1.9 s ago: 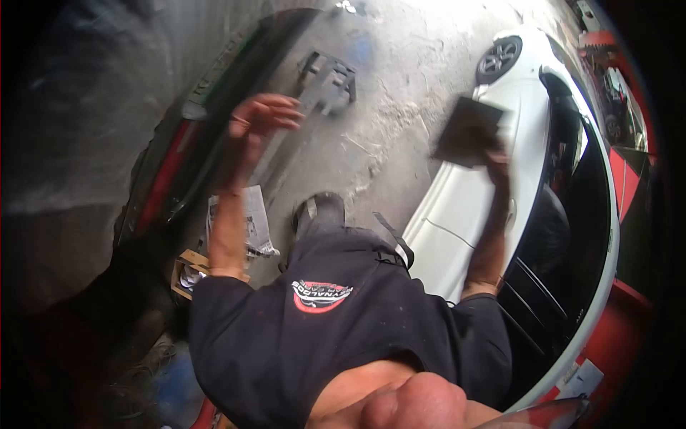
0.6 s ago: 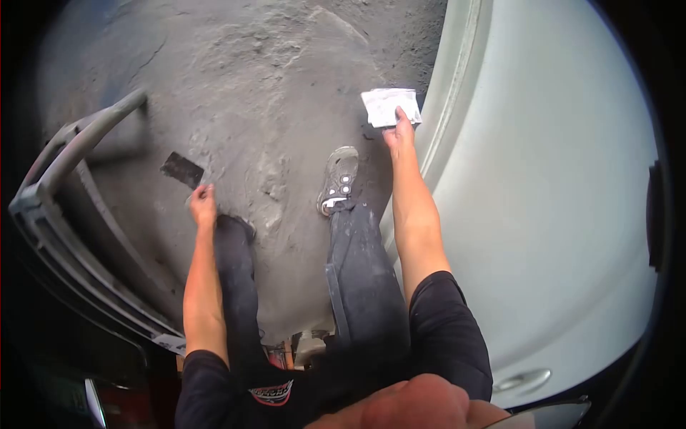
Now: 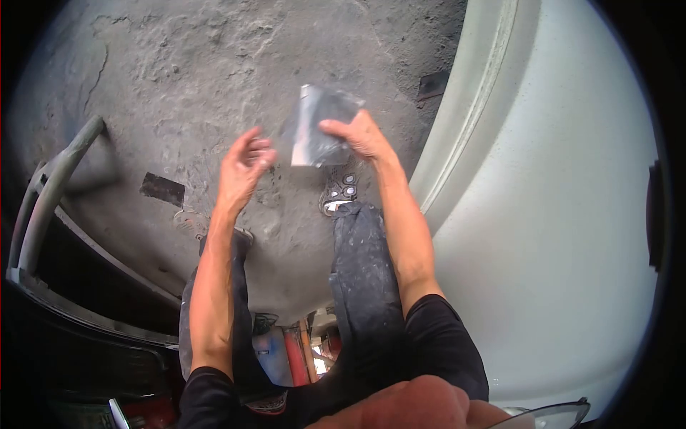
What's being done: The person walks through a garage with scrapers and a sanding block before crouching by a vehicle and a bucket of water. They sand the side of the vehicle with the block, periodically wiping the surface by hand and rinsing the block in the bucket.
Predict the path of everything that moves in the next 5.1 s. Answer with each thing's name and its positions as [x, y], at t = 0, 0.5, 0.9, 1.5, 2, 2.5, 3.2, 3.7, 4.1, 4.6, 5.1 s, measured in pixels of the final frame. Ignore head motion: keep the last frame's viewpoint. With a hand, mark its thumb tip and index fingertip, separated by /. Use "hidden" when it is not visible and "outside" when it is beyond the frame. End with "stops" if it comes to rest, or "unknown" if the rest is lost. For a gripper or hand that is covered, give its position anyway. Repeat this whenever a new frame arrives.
wide metal scraper: [324, 127] [171, 172] [172, 174] [166, 167] [154, 178] [150, 184] [136, 223] hidden hidden hidden hidden
square metal scraper: [433, 85] [433, 85] [437, 82] [358, 83] [148, 150] [148, 152] [132, 251] hidden hidden hidden hidden
small dark scraper: [163, 190] [163, 190] [163, 190] [163, 190] [163, 190] [163, 190] [176, 428] hidden hidden hidden hidden
left hand: [271, 147]/[263, 135] [172, 188]/[172, 183] [172, 187]/[173, 185] [166, 182]/[166, 181] [157, 191]/[160, 182] [155, 195]/[159, 182] [150, 232]/[150, 217] unknown
right hand: [322, 124]/[320, 110] [441, 81]/[437, 104] [430, 71]/[431, 88] [365, 97]/[373, 98] [172, 125]/[169, 118] [188, 118]/[185, 111] [193, 253]/[174, 248] unknown

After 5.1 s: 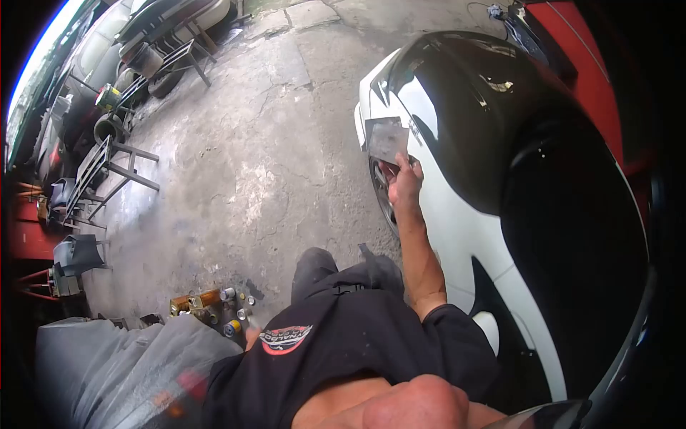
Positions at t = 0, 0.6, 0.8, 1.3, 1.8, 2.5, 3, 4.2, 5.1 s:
wide metal scraper: [254, 209] [238, 113] [257, 36] outside outside outside outside outside outside
square metal scraper: [387, 139] [334, 46] [353, 23] outside outside outside hidden hidden outside
left hand: [259, 319]/[252, 320] [231, 112]/[228, 115] [252, 37]/[250, 41] [284, 49]/[278, 55] outside outside outside outside outside
right hand: [398, 155]/[402, 152] [343, 48]/[347, 49] [358, 25]/[361, 27] outside [390, 5]/[393, 8] outside outside outside outside

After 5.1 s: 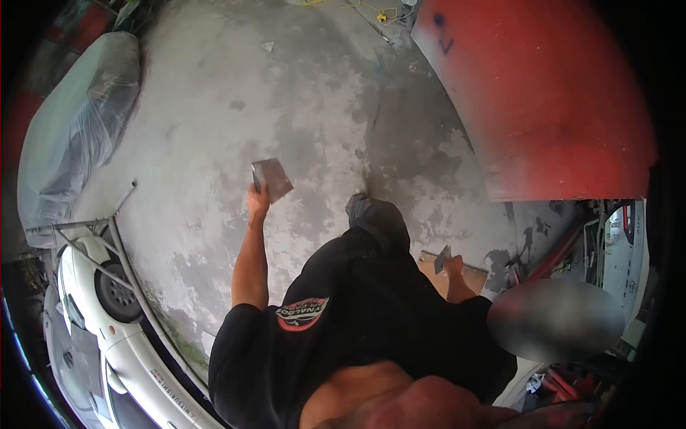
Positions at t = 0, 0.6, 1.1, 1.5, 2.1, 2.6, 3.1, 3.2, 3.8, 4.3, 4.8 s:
wide metal scraper: [272, 179] [268, 141] outside outside outside outside outside outside outside outside outside
square metal scraper: [443, 260] [401, 37] outside outside outside outside outside outside outside outside outside
left hand: [265, 181]/[260, 185] [270, 141]/[262, 152] outside outside outside outside outside outside outside outside outside
right hand: [447, 258]/[451, 259] [408, 42]/[413, 43] outside outside outside outside outside outside outside outside outside

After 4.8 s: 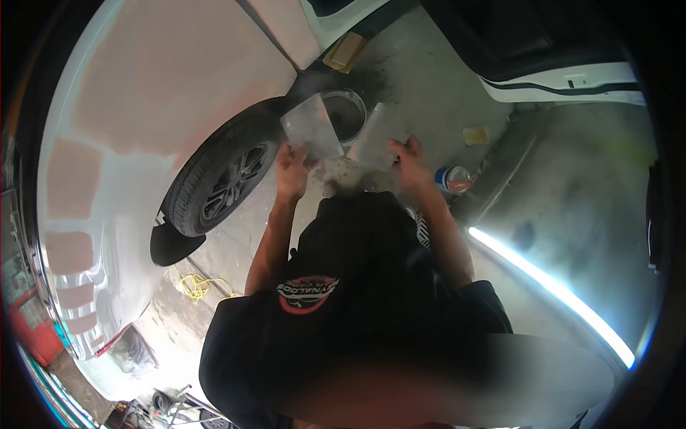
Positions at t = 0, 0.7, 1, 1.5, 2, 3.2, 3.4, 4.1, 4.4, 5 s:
wide metal scraper: [312, 128] [439, 106] [444, 92] [437, 101] [410, 124] [371, 118] [331, 109] [321, 119] stops
square metal scraper: [373, 136] [457, 124] [491, 151] [482, 130] [467, 150] [404, 122] [389, 111] [339, 69] [334, 71] [328, 65]
left hand: [303, 145]/[303, 137] [438, 114]/[426, 114] [438, 81]/[438, 89] [431, 110]/[440, 114] [407, 120]/[402, 116] [366, 119]/[362, 119] [331, 111]/[328, 113] [320, 119]/[309, 116] stops
right hand: [390, 138]/[391, 131] [465, 128]/[466, 127] [491, 152]/[491, 155] [483, 132]/[481, 129] [466, 147]/[471, 146] [407, 105]/[401, 107] [389, 101]/[389, 102] [343, 63]/[339, 62] [336, 64]/[333, 62] [332, 57]/[330, 54]

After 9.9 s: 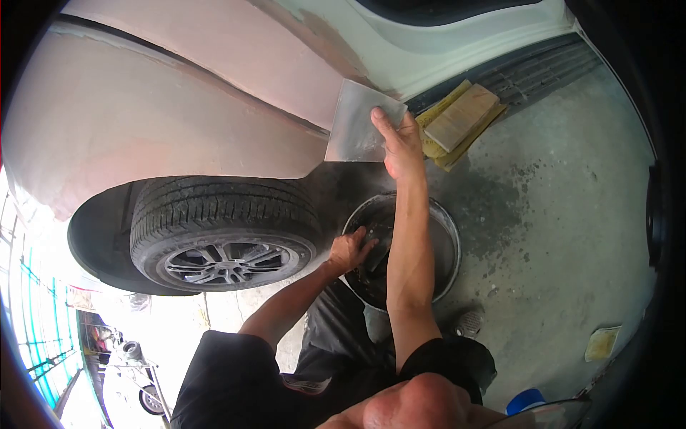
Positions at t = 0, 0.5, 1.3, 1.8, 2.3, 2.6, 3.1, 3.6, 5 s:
wide metal scraper: [377, 246] [377, 247] [376, 247] [373, 246] [390, 236] [374, 241] [375, 244] [378, 245] [366, 243]
square metal scraper: [363, 122] [360, 127] [361, 125] [330, 144] [286, 149] [351, 147] [369, 126] [371, 122] [547, 368]
left hand: [375, 241]/[362, 235] [376, 242]/[362, 236] [375, 242]/[363, 235] [375, 242]/[363, 235] [370, 247]/[367, 235] [377, 241]/[363, 236] [375, 241]/[362, 236] [376, 242]/[363, 236] [361, 238]/[350, 234]
right hand: [376, 109]/[374, 99] [373, 107]/[370, 96] [374, 104]/[371, 93] [336, 142]/[339, 126] [290, 156]/[301, 148] [357, 138]/[361, 131] [378, 109]/[375, 107] [378, 107]/[376, 105] [552, 361]/[547, 363]

